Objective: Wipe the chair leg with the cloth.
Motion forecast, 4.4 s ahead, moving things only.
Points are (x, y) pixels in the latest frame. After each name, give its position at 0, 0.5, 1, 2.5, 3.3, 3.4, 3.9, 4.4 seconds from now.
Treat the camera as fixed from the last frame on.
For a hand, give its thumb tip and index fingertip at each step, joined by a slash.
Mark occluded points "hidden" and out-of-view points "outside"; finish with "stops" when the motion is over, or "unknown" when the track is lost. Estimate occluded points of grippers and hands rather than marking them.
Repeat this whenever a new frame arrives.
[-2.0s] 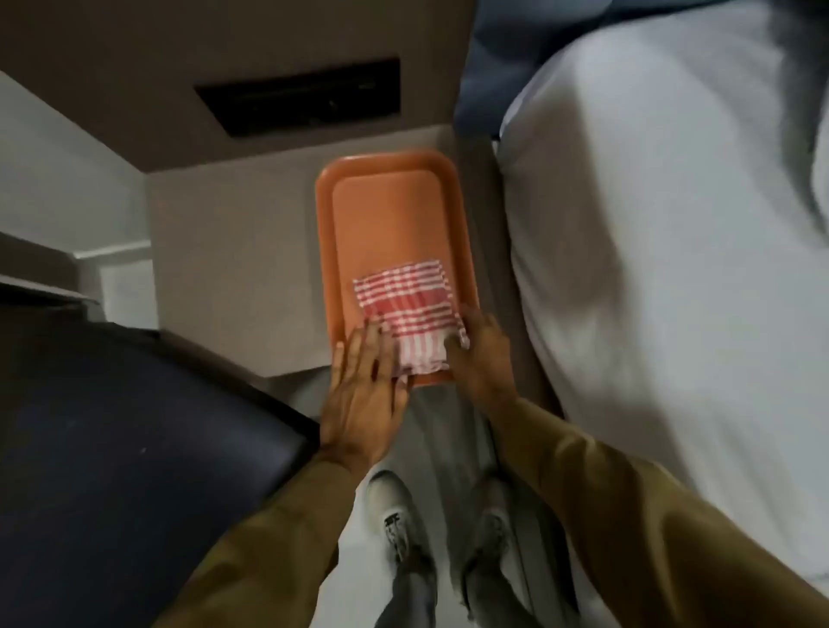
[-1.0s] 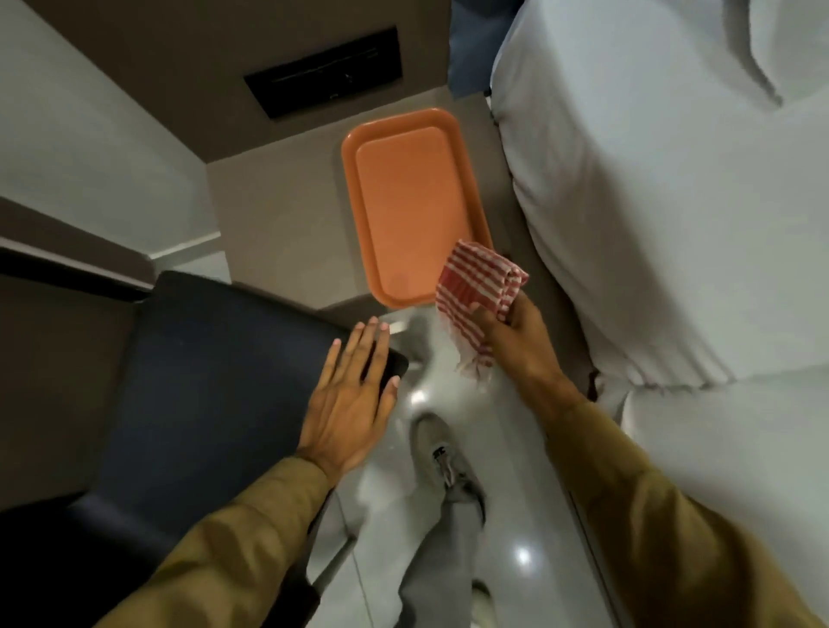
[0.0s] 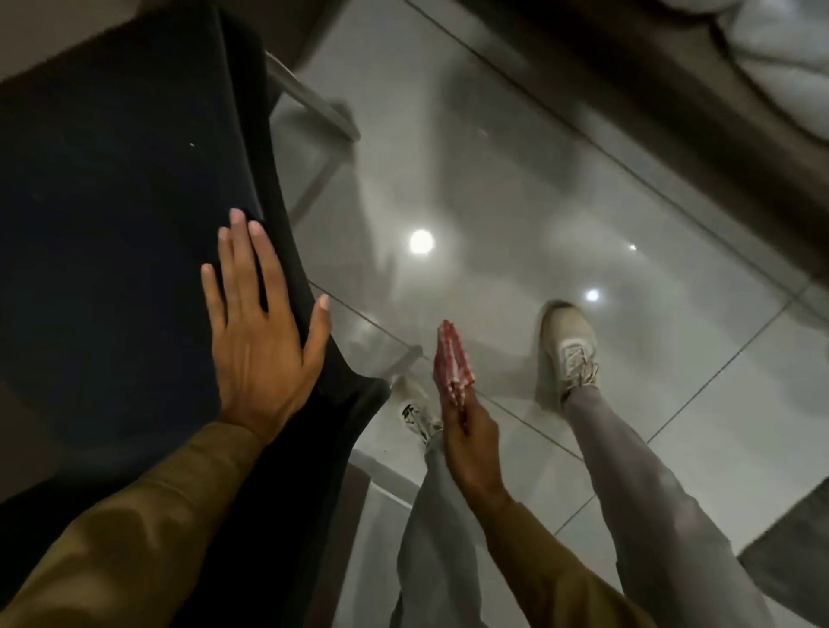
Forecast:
red and white checked cloth: (452, 363) (399, 354) (389, 357) (396, 344) (389, 357) (392, 357) (396, 353) (394, 350)
right hand: (450, 400)/(440, 382) (411, 369)/(394, 357) (404, 373)/(380, 365) (410, 346)/(393, 338) (396, 386)/(377, 383) (395, 389)/(377, 384) (401, 378)/(385, 370) (407, 368)/(393, 372)

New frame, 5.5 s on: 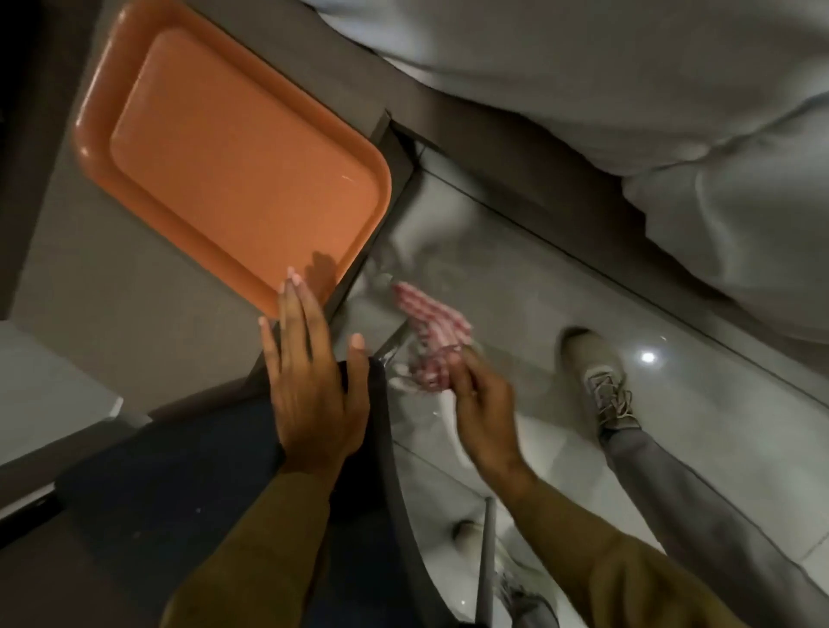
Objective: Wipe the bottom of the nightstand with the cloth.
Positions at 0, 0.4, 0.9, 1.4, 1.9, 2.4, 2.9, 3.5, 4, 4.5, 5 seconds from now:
red and white checked cloth: (434, 333) (399, 317) (383, 331) (379, 343) (388, 332) (398, 319) (402, 324) (397, 335) (388, 347) (409, 316) (399, 325)
right hand: (456, 361)/(438, 354) (411, 336)/(404, 331) (399, 352)/(385, 343) (390, 381)/(371, 377) (402, 343)/(381, 333) (410, 320)/(401, 314) (413, 331)/(406, 325) (411, 343)/(402, 336) (400, 345)/(384, 339) (418, 316)/(412, 312) (415, 331)/(406, 331)

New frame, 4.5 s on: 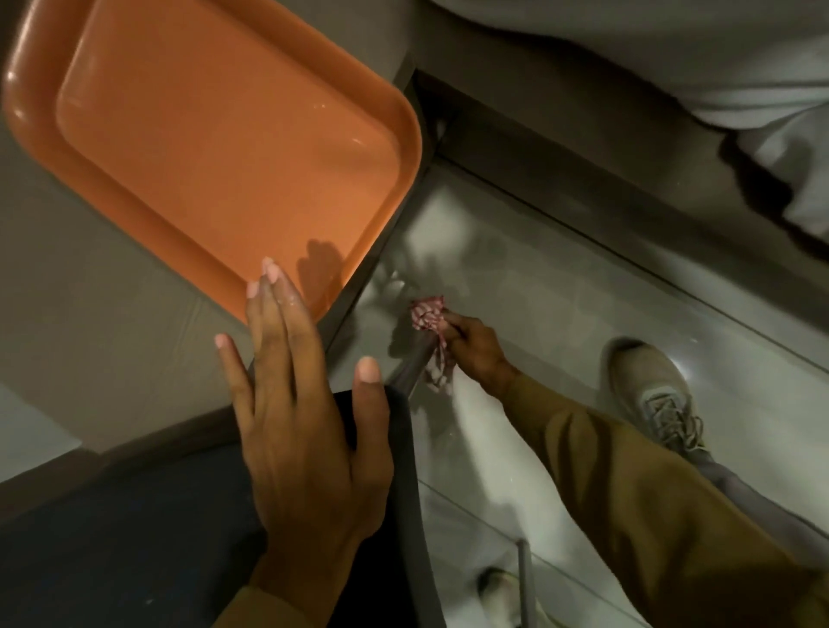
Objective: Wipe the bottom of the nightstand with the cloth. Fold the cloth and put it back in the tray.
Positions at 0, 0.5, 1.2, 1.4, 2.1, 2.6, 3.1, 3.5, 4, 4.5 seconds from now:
red and white checked cloth: (431, 326) (423, 344) (426, 356) (438, 332) hidden hidden hidden hidden hidden hidden
left hand: (362, 355)/(284, 276) (364, 359)/(287, 276) (365, 356)/(291, 273) (358, 360)/(289, 274) (339, 350)/(288, 284) (63, 214)/(102, 186) (118, 176)/(130, 178) (211, 185)/(127, 170) (248, 169)/(155, 147) (145, 227)/(141, 245)
right hand: (443, 326)/(434, 322) (441, 345)/(429, 345) (435, 358)/(413, 346) (444, 320)/(428, 315) (460, 314)/(422, 304) outside (148, 68)/(104, 32) (242, 163)/(215, 110) (237, 157)/(207, 79) (250, 8)/outside

